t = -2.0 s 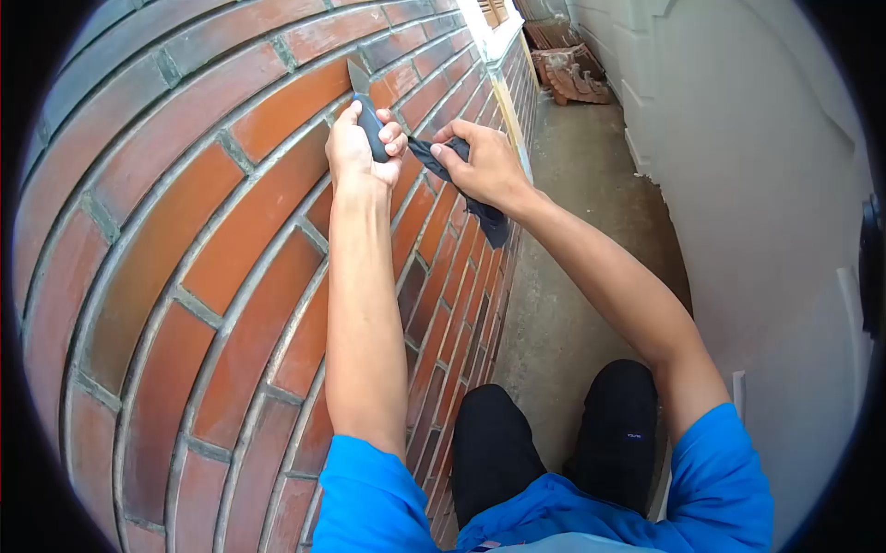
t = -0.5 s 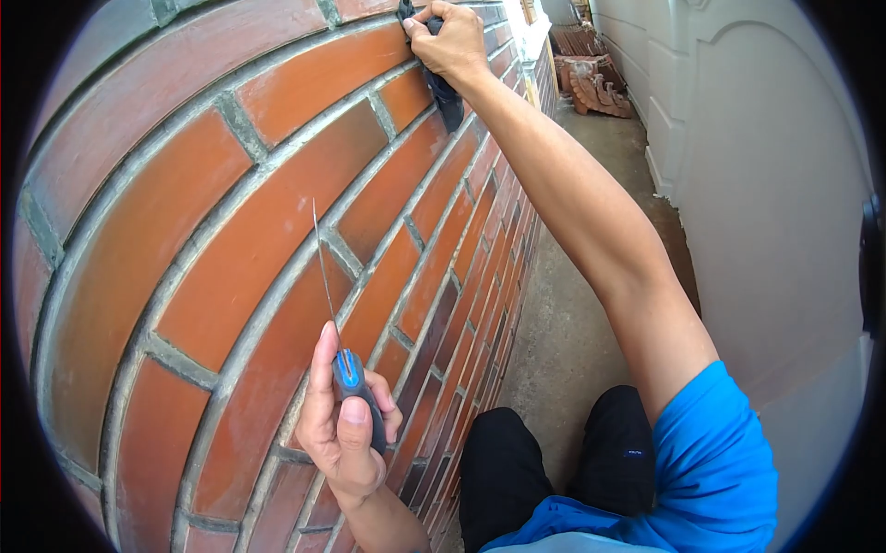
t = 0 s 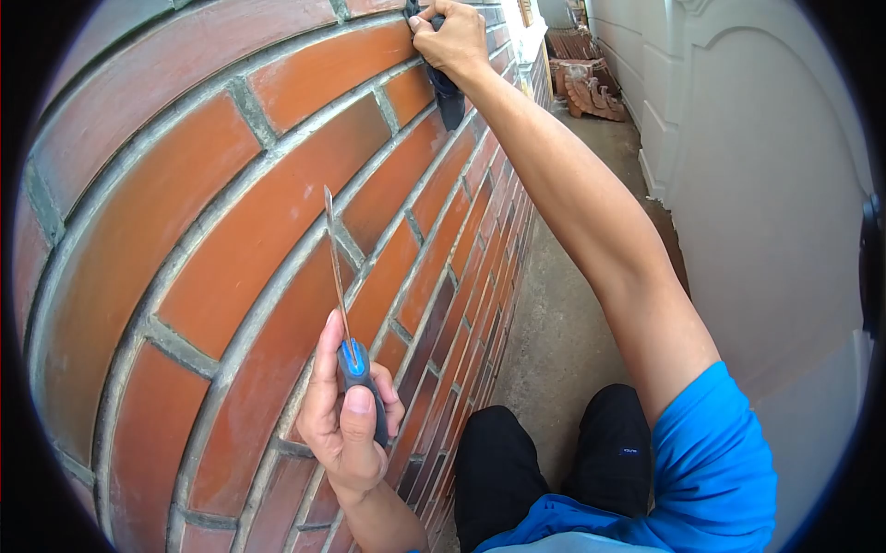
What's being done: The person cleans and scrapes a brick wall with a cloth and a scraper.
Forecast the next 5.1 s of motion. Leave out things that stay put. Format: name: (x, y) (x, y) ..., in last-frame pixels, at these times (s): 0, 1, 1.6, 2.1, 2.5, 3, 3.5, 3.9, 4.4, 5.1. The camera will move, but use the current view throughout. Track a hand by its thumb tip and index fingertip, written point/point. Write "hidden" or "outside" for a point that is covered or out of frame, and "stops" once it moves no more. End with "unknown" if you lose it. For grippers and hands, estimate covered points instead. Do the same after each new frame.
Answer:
metal scraper with grey and blue handle: (347, 340) (364, 343) (368, 350) (337, 371) (355, 354) (356, 367) (443, 415) (457, 453) (461, 475) (418, 545)
dark grey cloth: (442, 75) (427, 69) (446, 89) (355, 274) (458, 130) (473, 187) (496, 277) (449, 403) (443, 415) (405, 388)
left hand: (354, 388)/(330, 315) (369, 393)/(334, 317) (372, 393)/(337, 318) (360, 420)/(316, 339) (370, 400)/(324, 327) (371, 409)/(328, 341) (464, 439)/(423, 402) (472, 471)/(448, 440) (475, 490)/(461, 463) outside/(431, 523)
right hand: (411, 23)/(417, 23) (416, 19)/(425, 26) (442, 62)/(452, 65) (350, 301)/(361, 295) (465, 132)/(466, 137) (476, 191)/(480, 192) (494, 278)/(496, 277) (448, 406)/(455, 398) (442, 418)/(451, 413) (416, 386)/(418, 387)

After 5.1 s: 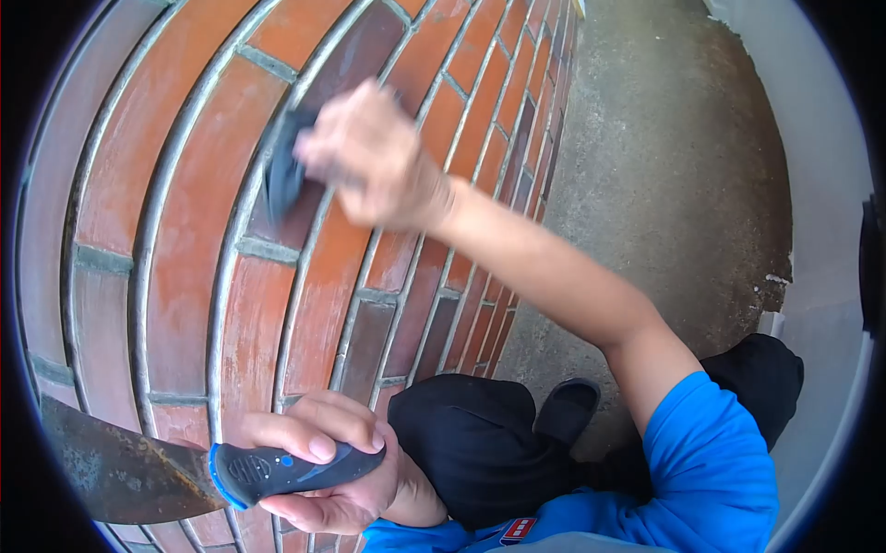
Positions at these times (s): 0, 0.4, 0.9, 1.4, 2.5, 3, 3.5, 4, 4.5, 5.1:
metal scraper with grey and blue handle: (210, 474) (207, 466) (207, 527) (206, 511) (247, 489) (269, 451) (332, 281) (365, 236) (420, 311) (365, 251)
dark grey cloth: (293, 160) (241, 314) (161, 357) (321, 217) (510, 223) (533, 180) (509, 271) (550, 143) (540, 195) (538, 217)
left hand: (264, 513)/(267, 435) (255, 500)/(205, 403) (259, 548)/(277, 493) (252, 546)/(277, 495) (251, 542)/(277, 478) (263, 519)/(299, 435) (415, 355)/(375, 331) (358, 317)/(418, 281) (358, 323)/(427, 282) (390, 321)/(395, 292)
right hand: (319, 158)/(315, 155) (264, 341)/(270, 339) (193, 381)/(199, 379) (346, 238)/(343, 226) (511, 224)/(516, 218) (535, 179)/(543, 175) (512, 275)/(516, 266) (549, 144)/(554, 144) (543, 189)/(548, 184) (538, 206)/(544, 203)

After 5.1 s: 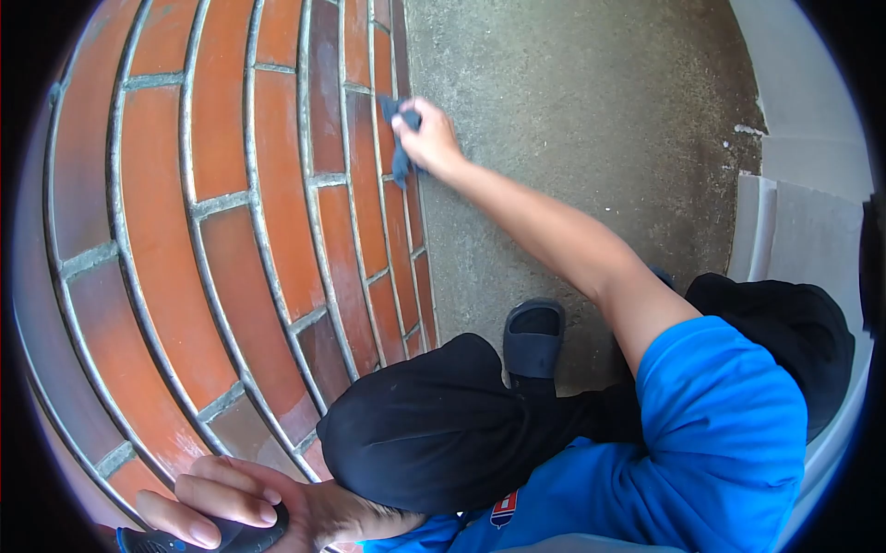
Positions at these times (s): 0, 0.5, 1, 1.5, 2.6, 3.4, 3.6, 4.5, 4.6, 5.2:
metal scraper with grey and blue handle: (136, 542) (127, 325) (392, 181) (412, 154) (419, 135) stops
dark grey cloth: (400, 133) (415, 211) (439, 186) (451, 172) (466, 163) (471, 170) (473, 172) (472, 169) stops
left hand: outside/(184, 525) (136, 377)/(117, 284) (392, 189)/(390, 167) (415, 161)/(425, 148) (425, 142)/(429, 126) (428, 145)/(428, 126) (428, 145)/(429, 127) (427, 141)/(423, 123) stops
right hand: (394, 121)/(403, 112) (405, 197)/(414, 200) (412, 149)/(409, 130) (407, 146)/(404, 124) (413, 134)/(404, 121) (411, 131)/(398, 108) stops

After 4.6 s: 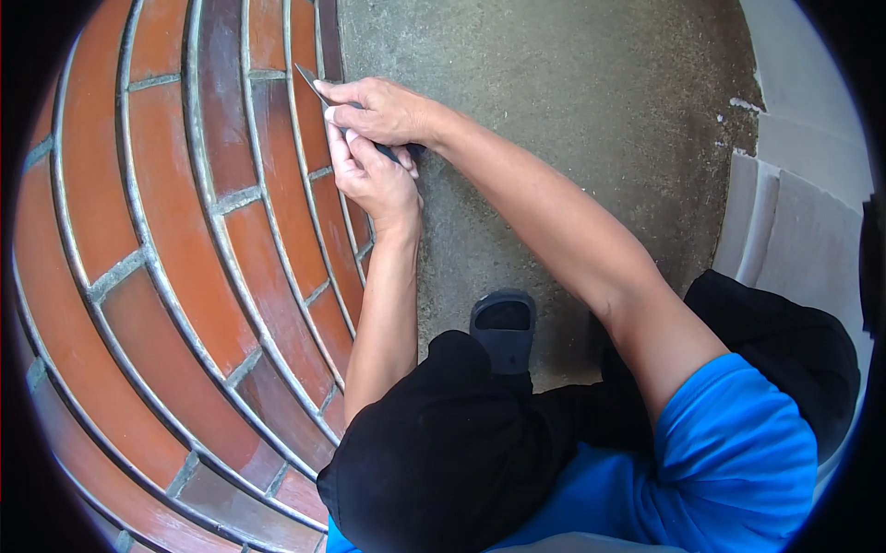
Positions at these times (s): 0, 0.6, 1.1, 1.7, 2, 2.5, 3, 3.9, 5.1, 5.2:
metal scraper with grey and blue handle: (342, 118) (345, 122) (335, 131) (268, 213) (264, 225) (250, 249) (237, 284) (246, 282) (240, 287) (240, 291)
dark grey cloth: (413, 148) (411, 152) (377, 139) (335, 139) (335, 134) (318, 43) (301, 51) (251, 96) (267, 234) (266, 238)
left hand: (352, 128)/(350, 106) (351, 132)/(348, 108) (345, 143)/(333, 118) (280, 247)/(252, 197) (277, 259)/(246, 209) (265, 282)/(230, 230) (256, 320)/(211, 268) (263, 315)/(219, 264) (263, 326)/(219, 265) (265, 332)/(215, 268)
right hand: (334, 118)/(321, 90) (333, 117)/(325, 94) (342, 90)/(331, 84) (321, 104)/(318, 95) (317, 98)/(319, 90) (312, 25)/(312, 20) (296, 18)/(305, 11) (257, 97)/(243, 92) (270, 236)/(260, 227) (315, 296)/(302, 280)

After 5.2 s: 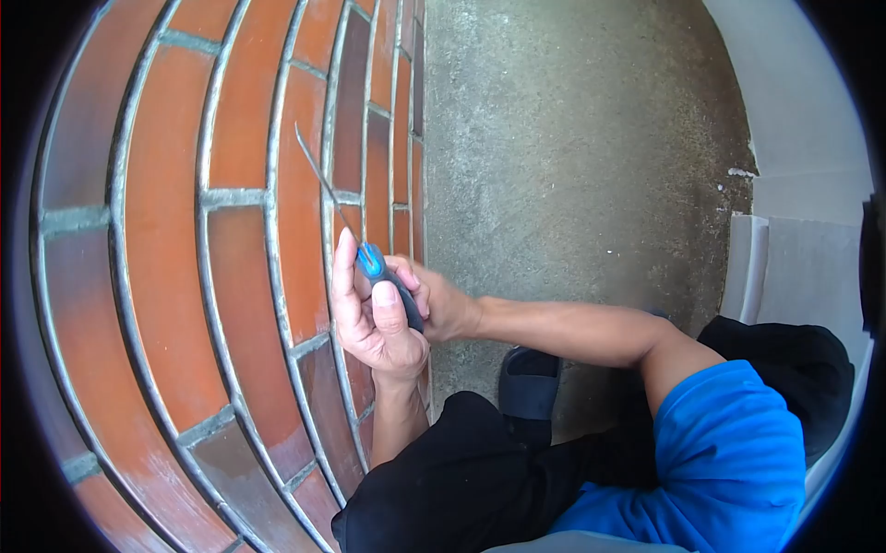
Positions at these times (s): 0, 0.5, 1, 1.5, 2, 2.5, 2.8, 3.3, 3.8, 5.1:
metal scraper with grey and blue handle: (364, 250) (357, 235) (337, 276) (312, 293) (288, 223) (306, 265) (272, 399) (237, 454) (234, 514) outside
dark grey cloth: (372, 232) (397, 230) (364, 263) (328, 279) (313, 202) (372, 137) (266, 46) (259, 31) (238, 110) (261, 323)
left hand: (381, 286)/(338, 230) (355, 277)/(358, 214) (361, 327)/(327, 244) (333, 354)/(295, 268) (281, 269)/(280, 193) (329, 341)/(304, 247) (308, 481)/(263, 372) (298, 516)/(221, 420) (307, 552)/(213, 486) outside
right hand: (393, 298)/(387, 280) (350, 231)/(347, 159) (329, 265)/(305, 202) (295, 276)/(277, 215) (258, 188)/(264, 137) (372, 73)/(357, 63) (249, 54)/(248, 39) (253, 35)/(251, 23) (232, 114)/(228, 99) (265, 405)/(258, 410)

